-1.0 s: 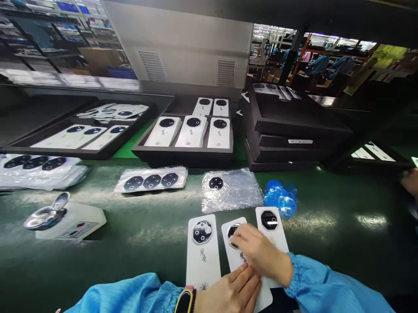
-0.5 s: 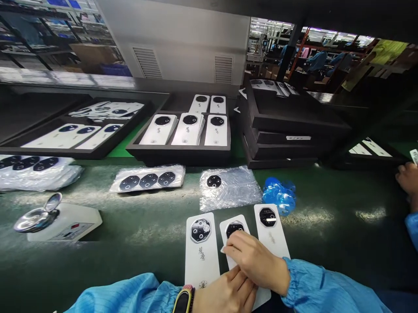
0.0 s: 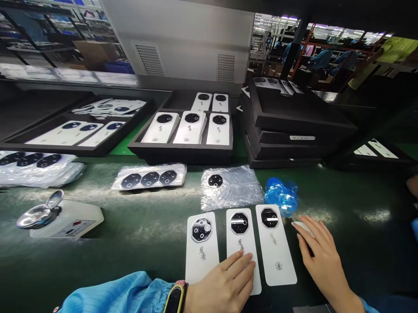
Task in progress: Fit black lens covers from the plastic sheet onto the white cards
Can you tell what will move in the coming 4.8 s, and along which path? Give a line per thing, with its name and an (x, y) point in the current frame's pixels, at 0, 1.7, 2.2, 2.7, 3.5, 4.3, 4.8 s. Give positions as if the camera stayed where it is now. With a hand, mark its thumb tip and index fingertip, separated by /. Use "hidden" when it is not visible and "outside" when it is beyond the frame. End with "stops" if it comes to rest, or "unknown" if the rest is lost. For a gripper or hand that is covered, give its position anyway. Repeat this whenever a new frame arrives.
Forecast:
black octagonal lens cover: (215, 180) (213, 179) (213, 180) (229, 187) (235, 224) (238, 230) (248, 217)
white card with camera ring: (242, 249) (256, 248) stops
right hand: (298, 236)/(288, 225) (207, 181)/(212, 173) (207, 180)/(212, 172) (226, 198)/(220, 176) (243, 226)/(233, 208) (241, 224)/(243, 222) (248, 211)/(249, 210)

